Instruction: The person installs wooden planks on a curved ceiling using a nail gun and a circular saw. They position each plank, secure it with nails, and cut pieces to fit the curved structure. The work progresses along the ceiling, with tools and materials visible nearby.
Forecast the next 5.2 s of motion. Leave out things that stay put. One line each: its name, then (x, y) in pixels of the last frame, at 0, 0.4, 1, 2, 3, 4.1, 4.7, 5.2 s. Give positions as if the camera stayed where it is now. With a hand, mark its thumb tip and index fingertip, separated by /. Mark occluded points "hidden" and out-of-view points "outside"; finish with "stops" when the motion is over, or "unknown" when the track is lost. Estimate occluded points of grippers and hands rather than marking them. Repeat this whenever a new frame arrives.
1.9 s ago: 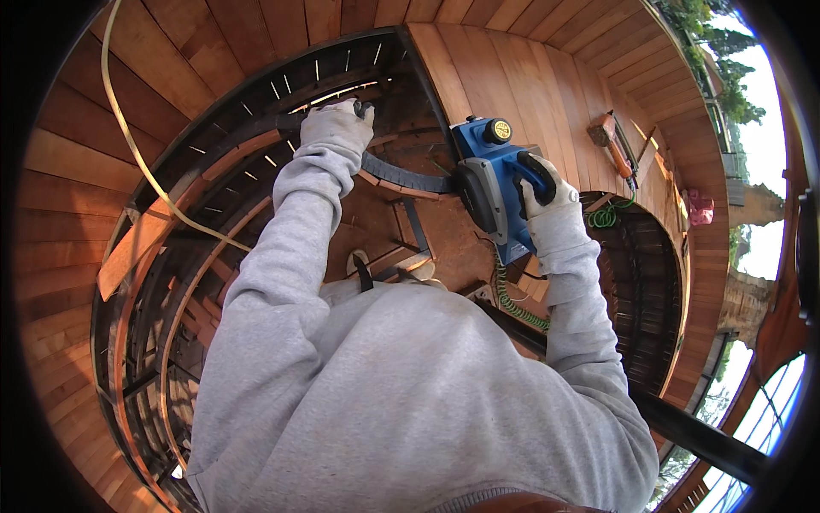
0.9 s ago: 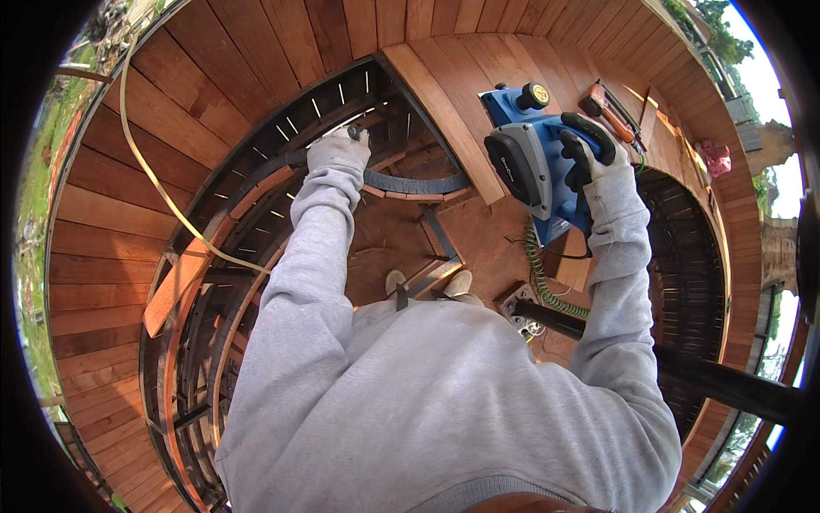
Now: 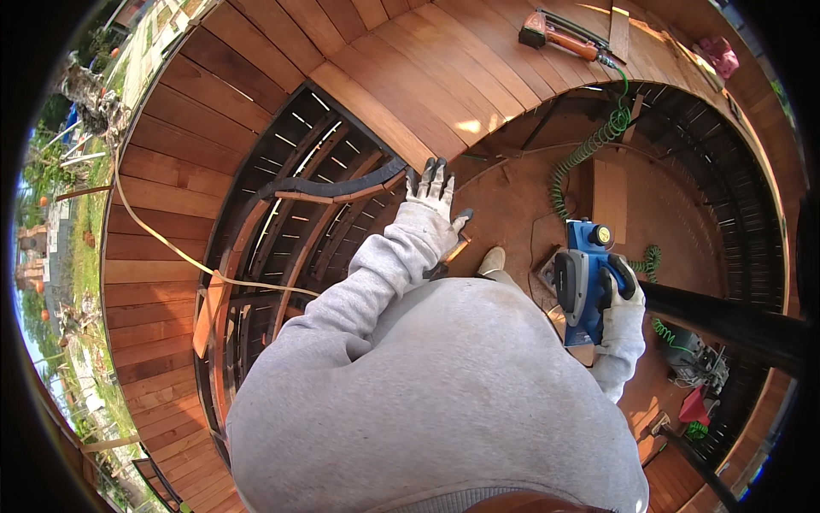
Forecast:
blue electric planer: (586, 282) (585, 221) (454, 205) (325, 121) (535, 169) (669, 196) (694, 100) (654, 31)
left hand: (463, 209)/(446, 164) (362, 168)/(342, 152) (320, 164)/(316, 172) (330, 166)/(326, 172) (340, 146)/(321, 138) (474, 219)/(470, 208) (489, 106)/(465, 77) (479, 94)/(450, 74)
right hand: (607, 273)/(614, 259) (598, 224)/(603, 196) (498, 208)/(487, 179) (368, 96)/(363, 80) (615, 163)/(621, 145) (678, 202)/(679, 189) (704, 117)/(707, 110) (657, 24)/(657, 24)

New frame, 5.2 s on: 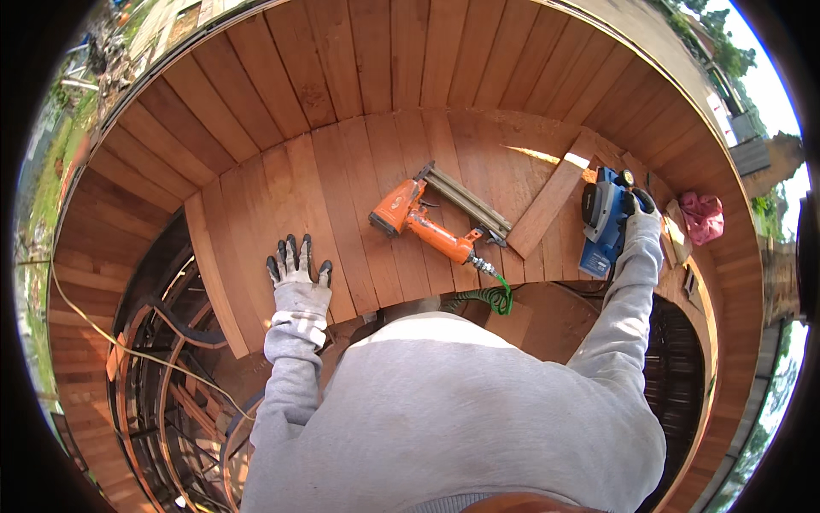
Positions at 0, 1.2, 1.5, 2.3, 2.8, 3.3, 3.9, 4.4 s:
blue electric planer: (607, 221) (617, 203) stops
left hand: (326, 266)/(304, 236) (325, 385)/(306, 378) (363, 451)/(368, 451) (368, 431)/(372, 429) (330, 463)/(335, 459) (300, 463)/(304, 460) (265, 446)/(269, 443) (279, 400)/(282, 396)
right hand: (630, 194)/(632, 191) (323, 289)/(304, 254) (274, 303)/(257, 271) (220, 301)/(202, 273) (217, 313)/(211, 278) (206, 330)/(205, 297) (235, 392)/(224, 369) (374, 454)/(384, 455)

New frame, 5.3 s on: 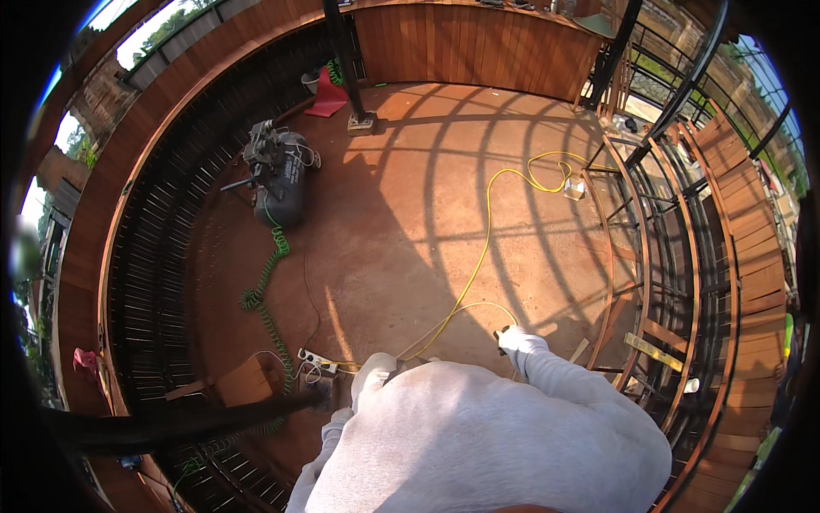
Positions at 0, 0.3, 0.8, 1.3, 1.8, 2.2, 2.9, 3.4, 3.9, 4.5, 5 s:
left hand: (353, 406)/(351, 408) (355, 347)/(351, 348) (357, 252)/(357, 258) (465, 141)/(462, 154) (488, 102)/(483, 105) (491, 74)/(487, 79) (509, 67)/(505, 70) (527, 8)/(525, 6) (522, 1)/(521, 1) (597, 35)/(600, 36) (575, 16)/(578, 12)
right hand: (496, 333)/(503, 338) (506, 358)/(512, 363) (495, 249)/(502, 255) (463, 137)/(472, 131) (490, 97)/(488, 98) (518, 74)/(520, 78) (571, 94)/(573, 102) (570, 85)/(572, 93) (578, 82)/(578, 89) (602, 34)/(601, 38) (578, 14)/(576, 14)

